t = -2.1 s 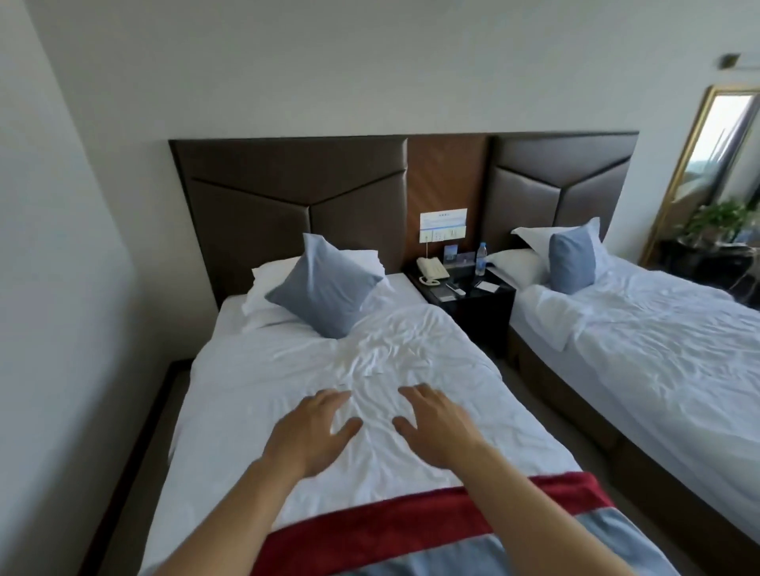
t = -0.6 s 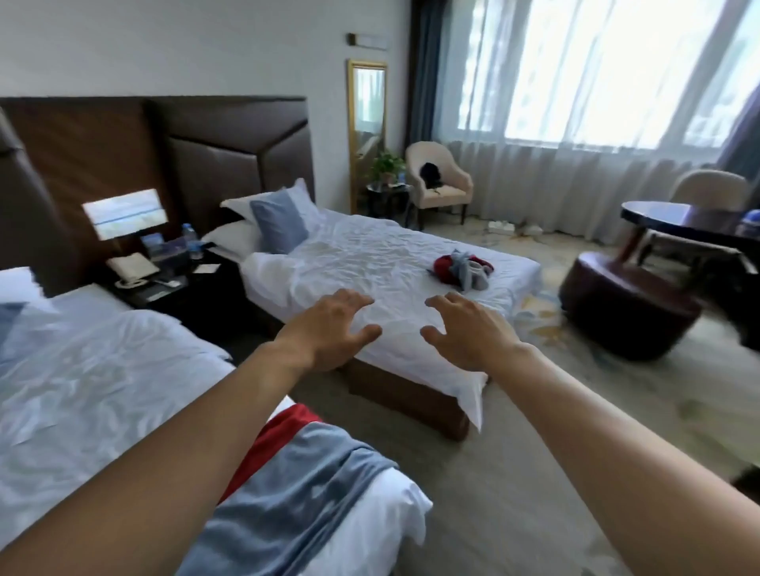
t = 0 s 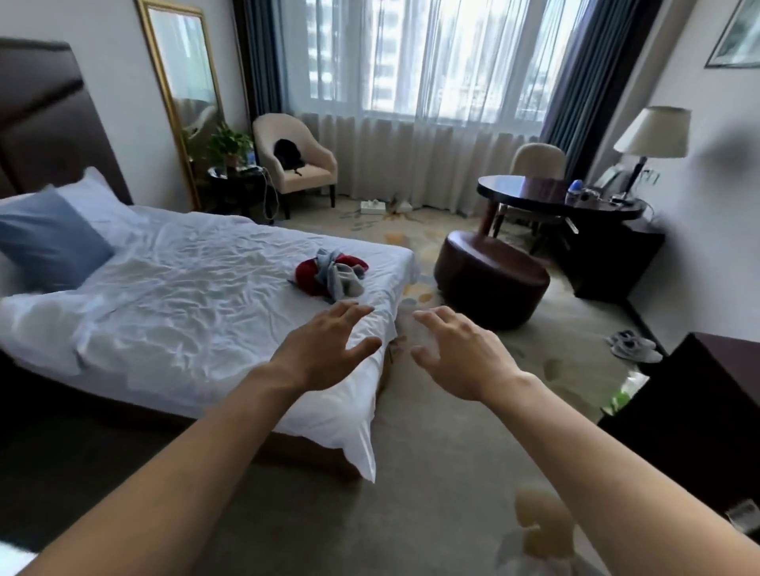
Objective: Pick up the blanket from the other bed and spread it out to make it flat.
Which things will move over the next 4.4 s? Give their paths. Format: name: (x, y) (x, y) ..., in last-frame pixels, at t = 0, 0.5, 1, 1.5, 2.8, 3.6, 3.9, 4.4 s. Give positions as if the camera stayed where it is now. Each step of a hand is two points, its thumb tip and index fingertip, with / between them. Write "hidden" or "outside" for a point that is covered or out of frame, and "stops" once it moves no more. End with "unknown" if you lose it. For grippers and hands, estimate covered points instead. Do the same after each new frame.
blue-gray and red blanket: (330, 274) (330, 274) (330, 274) (330, 274) (325, 276) (313, 276) (310, 281) (314, 287)
left hand: (380, 337)/(374, 301) (422, 248)/(415, 231) (379, 219)/(371, 212) (342, 227)/(329, 225) (292, 303)/(290, 301) (289, 303)/(286, 300) (286, 299)/(295, 308) (286, 333)/(288, 334)
right hand: (411, 345)/(414, 308) (434, 257)/(432, 237) (390, 218)/(385, 206) (346, 226)/(338, 224) (316, 295)/(306, 294) (289, 292)/(288, 300) (289, 316)/(283, 323) (292, 325)/(294, 322)

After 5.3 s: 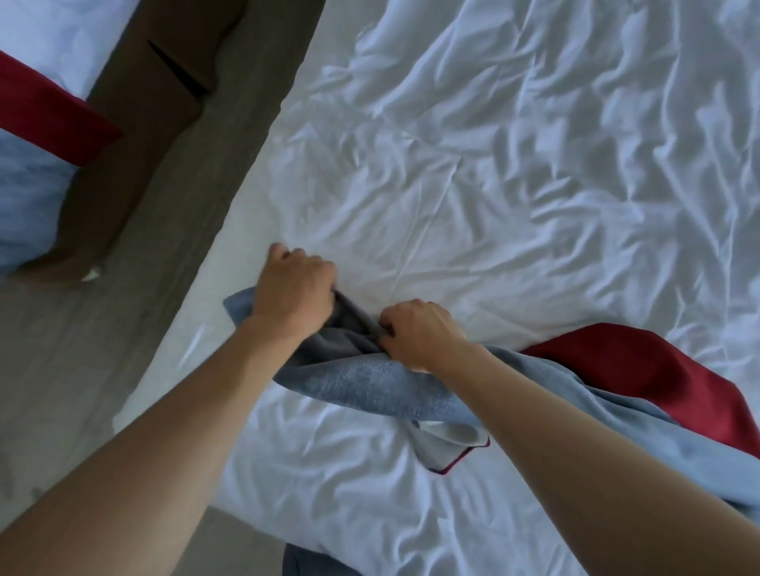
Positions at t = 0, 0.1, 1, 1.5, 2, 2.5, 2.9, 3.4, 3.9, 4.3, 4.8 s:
blue-gray and red blanket: (564, 394) (552, 384) (491, 378) (455, 368) (444, 356) (432, 348) (391, 316) (353, 309) (338, 310) (310, 292) (306, 301)
left hand: (326, 280)/(327, 286) (304, 282)/(302, 288) (357, 239)/(362, 243) (348, 226)/(345, 230) (306, 190)/(308, 197) (317, 175)/(304, 199) (275, 157)/(272, 178) (241, 180)/(245, 190) (257, 276)/(241, 271) (169, 260)/(131, 281) (148, 259)/(121, 274)
right hand: (386, 330)/(396, 339) (389, 326)/(392, 332) (403, 280)/(400, 262) (372, 278)/(367, 278) (369, 249)/(378, 253) (377, 230)/(373, 230) (323, 183)/(328, 166) (281, 155)/(278, 160) (256, 177)/(257, 182) (224, 158)/(234, 168) (224, 159)/(225, 165)

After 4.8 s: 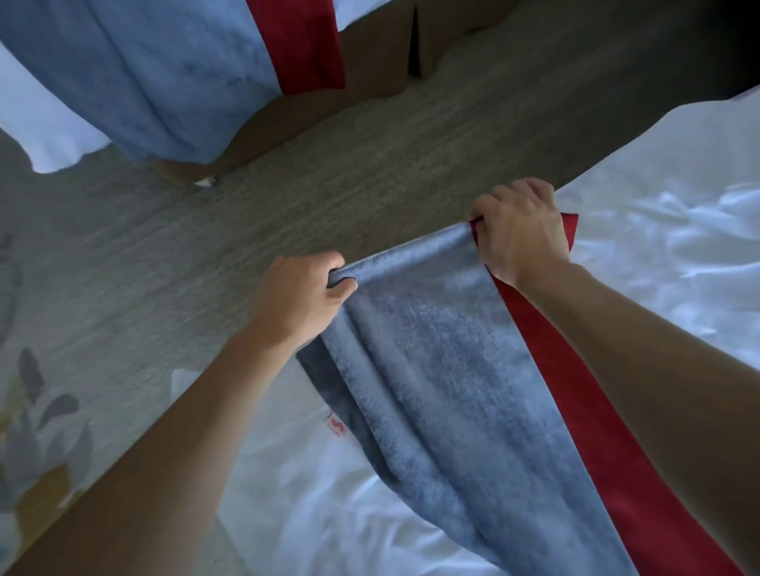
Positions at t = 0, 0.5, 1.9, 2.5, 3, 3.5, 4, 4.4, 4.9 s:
blue-gray and red blanket: (534, 475) (548, 497) outside outside outside outside outside outside outside
left hand: (348, 280)/(318, 288) (398, 274)/(390, 241) outside outside outside outside outside outside outside
right hand: (490, 221)/(480, 223) (517, 250)/(510, 217) outside outside outside outside outside outside outside

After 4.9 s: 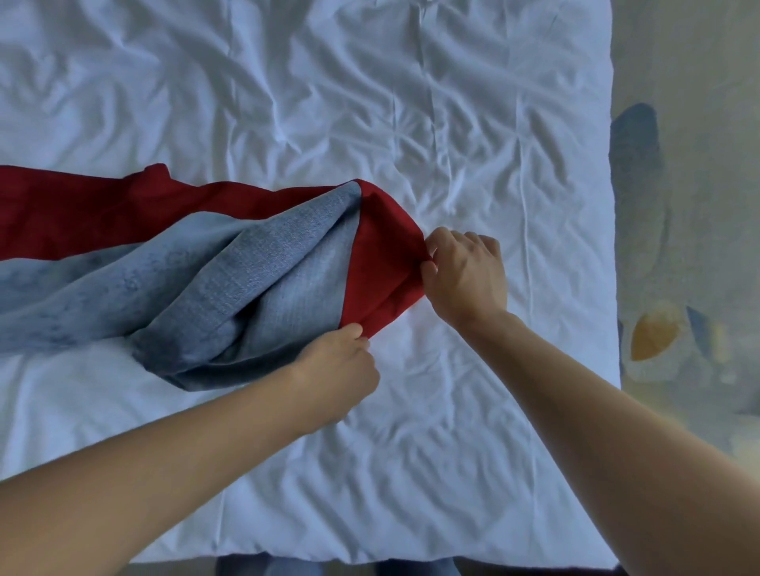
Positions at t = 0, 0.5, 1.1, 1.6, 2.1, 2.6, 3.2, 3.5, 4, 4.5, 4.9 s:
blue-gray and red blanket: (196, 279) (194, 280) (213, 275) (229, 274) (253, 276) (286, 281) (297, 268) (300, 267) (314, 270) (334, 235) (358, 231)
left hand: (341, 382)/(348, 385) (349, 356)/(350, 373) (389, 330)/(385, 331) (377, 304)/(381, 305) (435, 322)/(440, 307) (478, 311)/(476, 316) (481, 323)/(474, 322) (463, 310)/(455, 311) (519, 321)/(496, 298) (511, 222)/(500, 213) (527, 204)/(503, 209)
right hand: (447, 263)/(437, 258) (423, 299)/(417, 295) (405, 361)/(399, 376) (443, 341)/(454, 354) (486, 339)/(482, 337) (507, 331)/(511, 312) (562, 337)/(560, 337) (583, 312)/(590, 292) (603, 289)/(617, 267) (598, 332)/(626, 349) (651, 379)/(677, 358)

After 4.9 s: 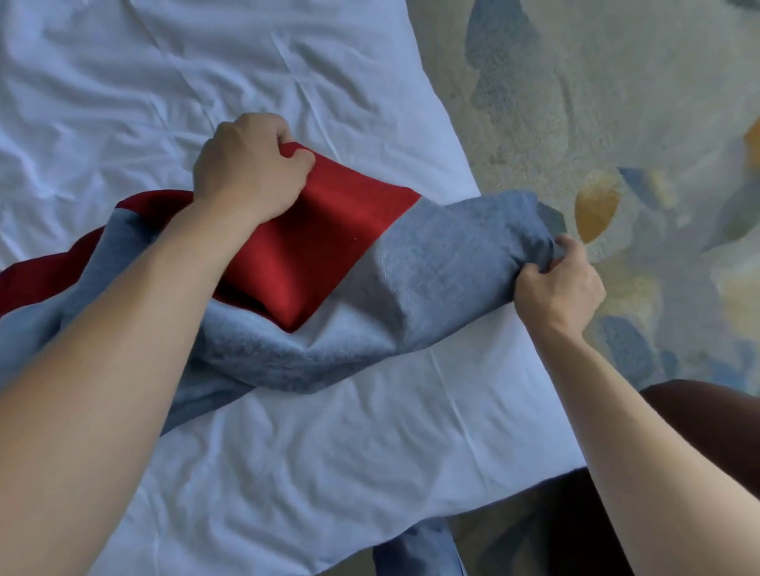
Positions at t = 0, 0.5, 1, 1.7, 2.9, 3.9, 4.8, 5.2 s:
blue-gray and red blanket: (125, 261) (145, 268) (262, 334) (257, 324) (278, 326) (185, 336) (197, 309) (205, 294)
left hand: (307, 150)/(288, 166) (401, 200)/(437, 185) (414, 187)/(364, 195) (385, 170)/(410, 169) (388, 104)/(373, 62) (392, 335)/(403, 306) (392, 242)/(395, 236) (385, 210)/(386, 211)
right hand: (538, 270)/(560, 236) (447, 201)/(438, 164) (410, 215)/(409, 204) (411, 190)/(402, 181) (472, 203)/(495, 187) (473, 338)/(499, 295) (457, 312)/(464, 292) (470, 243)/(463, 235)

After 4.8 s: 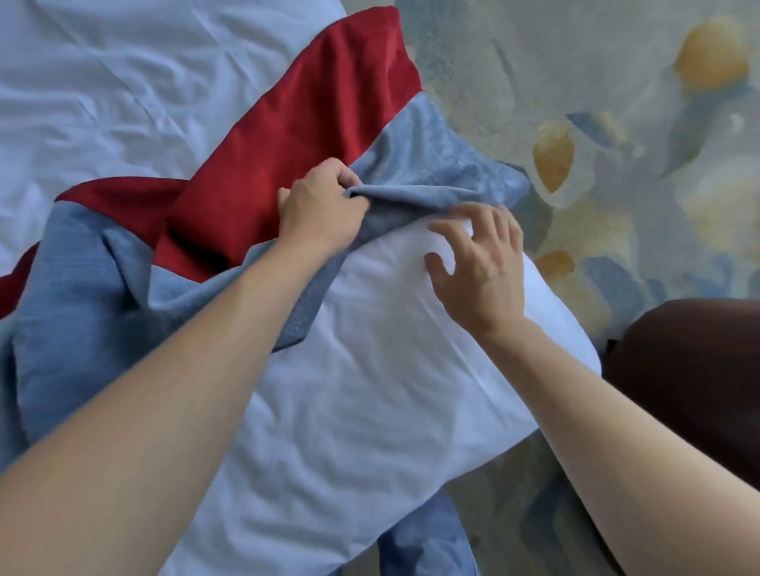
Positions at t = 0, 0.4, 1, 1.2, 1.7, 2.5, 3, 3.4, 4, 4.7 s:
blue-gray and red blanket: (166, 297) (171, 279) (196, 285) (194, 286) (197, 271) (190, 321) (157, 322) (104, 344) (82, 362) (70, 366)
left hand: (359, 192)/(361, 187) (345, 163)/(346, 165) (422, 205)/(417, 215) (439, 199)/(431, 209) (436, 168)/(428, 168) (206, 159)/(194, 167) (134, 178)/(126, 184) (6, 212)/(55, 234) (25, 252)/(19, 244) (52, 279)/(35, 269)
right hand: (440, 251)/(442, 229) (438, 180)/(429, 175) (474, 203)/(476, 197) (504, 216)/(516, 188) (503, 192)/(501, 194) (271, 154)/(259, 146) (261, 134)/(256, 136) (185, 148)/(206, 147) (239, 145)/(241, 142) (127, 221)/(120, 211)

